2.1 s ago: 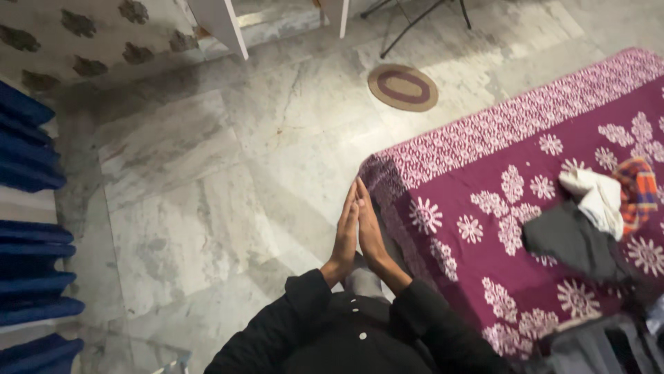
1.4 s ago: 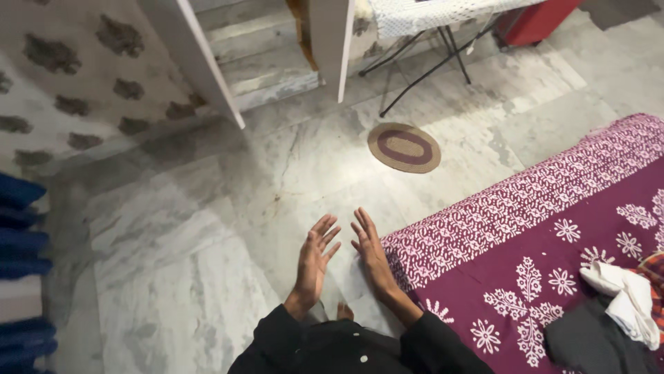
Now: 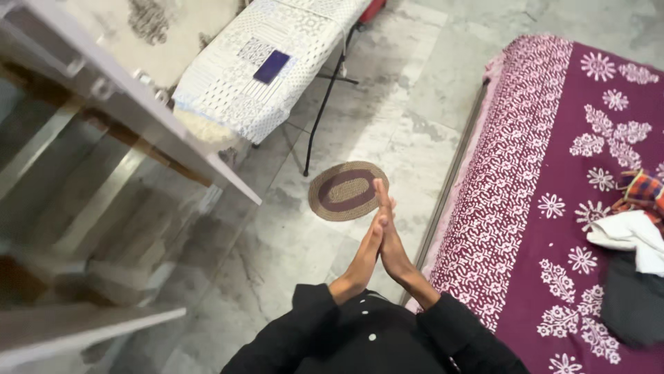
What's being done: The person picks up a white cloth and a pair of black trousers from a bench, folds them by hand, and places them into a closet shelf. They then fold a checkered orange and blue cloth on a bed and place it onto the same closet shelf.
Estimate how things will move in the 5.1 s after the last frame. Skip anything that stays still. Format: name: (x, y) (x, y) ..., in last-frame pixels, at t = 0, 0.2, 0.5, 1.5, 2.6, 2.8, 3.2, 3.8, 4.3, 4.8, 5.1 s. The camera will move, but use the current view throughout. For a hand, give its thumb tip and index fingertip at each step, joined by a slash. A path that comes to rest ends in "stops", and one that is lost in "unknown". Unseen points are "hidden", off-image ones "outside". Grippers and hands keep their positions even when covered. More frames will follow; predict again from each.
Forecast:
orange and blue checkered cloth: (643, 193) (643, 193) (643, 193) (643, 193) (643, 193) (643, 193) (643, 193) (593, 269) (589, 267) (579, 210) (566, 196)
left hand: (376, 229)/(388, 208) (370, 172)/(378, 152) (401, 118)/(409, 106) (570, 91)/(576, 102) (584, 150)/(585, 159) (576, 153)/(574, 161) (542, 165)/(540, 173) (538, 167)/(538, 175) (537, 164)/(534, 172) (646, 143)/(633, 166) (656, 128)/(644, 143)
right hand: (384, 221)/(379, 186) (374, 172)/(372, 149) (407, 107)/(414, 91) (605, 64)/(614, 73) (600, 171)/(596, 177) (605, 196)/(598, 202) (624, 232)/(603, 238) (629, 237)/(624, 241) (627, 241)/(624, 245) (658, 175)/(656, 184) outside

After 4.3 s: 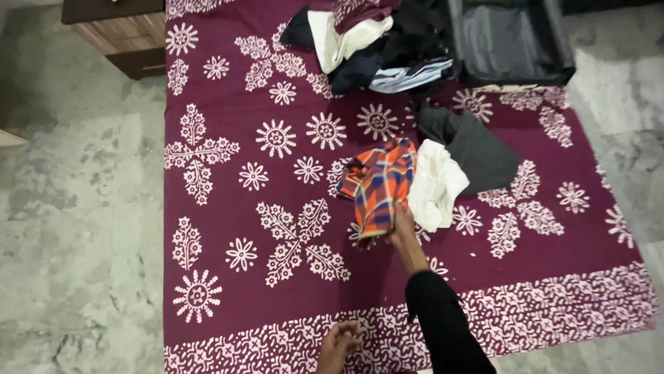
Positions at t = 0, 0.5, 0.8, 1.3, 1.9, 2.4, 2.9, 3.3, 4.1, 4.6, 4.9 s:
orange and blue checkered cloth: (381, 187) (364, 270) (358, 323) (364, 349) outside (384, 369) (344, 369) (322, 371) outside outside outside
left hand: (347, 330)/(354, 323) (334, 278)/(366, 270) (320, 289)/(334, 280) (355, 331)/(365, 315) (322, 325)/(339, 321) (336, 320)/(356, 318) (308, 297)/(317, 300) (298, 309)/(310, 310) (337, 344)/(345, 357) outside/(258, 338) outside/(299, 360)
right hand: (395, 199)/(393, 195) (392, 256)/(390, 242) (398, 273)/(395, 257) (399, 311)/(417, 258) (455, 313)/(456, 284) (424, 326)/(438, 283) (397, 326)/(428, 283) (381, 334)/(365, 310) (343, 343)/(339, 329) outside outside

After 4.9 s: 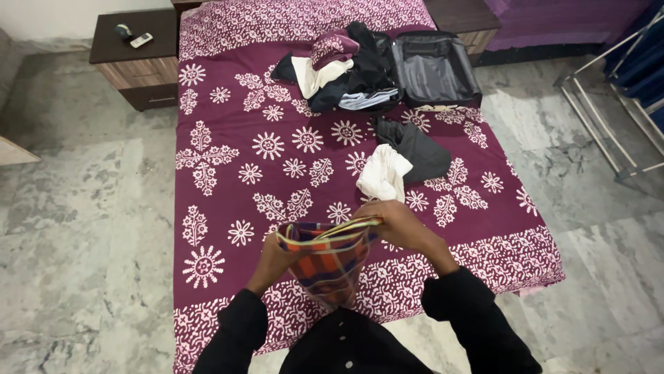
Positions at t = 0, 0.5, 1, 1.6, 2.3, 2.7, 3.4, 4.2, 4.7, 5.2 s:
orange and blue checkered cloth: (327, 258) (315, 265) (329, 258) (312, 262) (267, 243) (267, 233) (310, 242) (308, 129) (316, 226) (323, 242)
left hand: (311, 249)/(306, 239) (314, 256)/(310, 240) (314, 258)/(305, 240) (318, 263)/(313, 236) (248, 215)/(247, 188) (253, 208)/(245, 185) (274, 225)/(276, 213) (271, 142)/(275, 129) (297, 279)/(299, 273) (306, 311)/(311, 303)
right hand: (364, 231)/(351, 219) (357, 268)/(350, 237) (412, 185)/(422, 166) (362, 184)/(342, 167) (292, 235)/(256, 185) (334, 214)/(322, 196) (361, 227)/(364, 219) (356, 132)/(343, 118) (357, 260)/(353, 259) (367, 298)/(360, 294)

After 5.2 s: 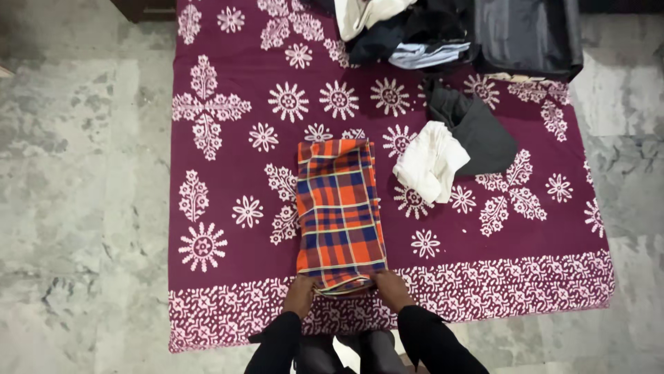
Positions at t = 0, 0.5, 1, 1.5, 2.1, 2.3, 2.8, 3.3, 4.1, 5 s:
orange and blue checkered cloth: (339, 216) (339, 235) (339, 230) (341, 228) (341, 228) (341, 229) (342, 232) (340, 230) (341, 222) (339, 219)
left hand: (311, 287)/(317, 280) (321, 279)/(320, 275) (325, 309)/(334, 286) (323, 315)/(329, 299) (317, 299)/(302, 281) (313, 300)/(295, 280) (305, 300)/(293, 284) (304, 304)/(299, 294) (318, 167)/(315, 150) (301, 156)/(308, 133)
right hand: (378, 285)/(371, 278) (376, 265)/(378, 256) (375, 279)/(382, 281) (383, 289)/(396, 280) (371, 291)/(381, 280) (376, 288)/(379, 287) (372, 301)/(372, 303) (379, 277)/(383, 279) (377, 167)/(388, 158) (372, 149)/(370, 147)

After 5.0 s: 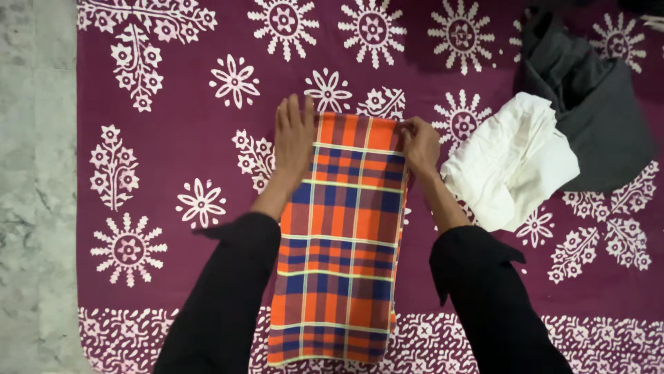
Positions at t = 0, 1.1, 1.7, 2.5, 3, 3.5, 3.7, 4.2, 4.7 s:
orange and blue checkered cloth: (342, 237) (346, 231) (346, 231) (346, 231) (346, 231) (343, 228) (344, 241) (340, 269) (342, 216)
left hand: (293, 131)/(305, 95) (335, 270)/(333, 238) (335, 272)/(335, 241) (333, 268)/(333, 238) (329, 292)/(326, 265) (291, 319)/(275, 301) (288, 335)/(275, 317) (279, 322)/(285, 306) (295, 169)/(307, 168)
right hand: (405, 127)/(404, 122) (312, 225)/(296, 200) (330, 216)/(322, 196) (336, 268)/(335, 233) (374, 253)/(392, 229) (378, 322)/(378, 315) (388, 341)/(385, 331) (412, 339)/(413, 312) (419, 193)/(411, 191)

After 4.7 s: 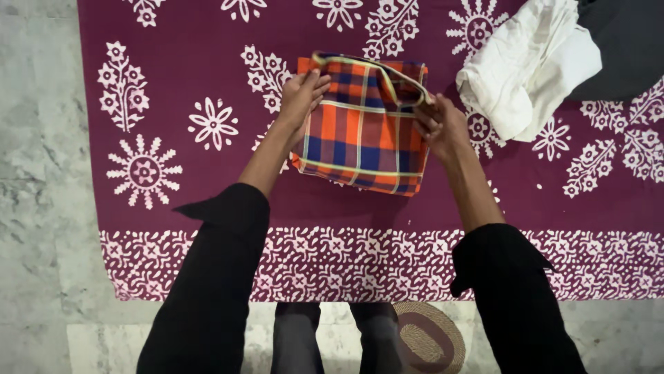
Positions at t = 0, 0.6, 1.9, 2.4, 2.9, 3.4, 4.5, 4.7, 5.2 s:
orange and blue checkered cloth: (361, 125) (365, 121) (366, 122) (366, 122) (366, 122) (364, 125) (161, 323) outside outside
left hand: (315, 71)/(326, 74) (335, 157)/(296, 133) (350, 160)/(342, 122) (351, 162)/(345, 124) (349, 159)/(343, 122) (325, 152)/(295, 135) (88, 346)/(104, 311) outside outside
right hand: (438, 100)/(429, 102) (412, 115)/(431, 91) (359, 140)/(367, 109) (349, 138)/(353, 106) (396, 124)/(432, 100) (404, 171)/(405, 173) (339, 267)/(317, 242) (208, 354)/(194, 297) outside

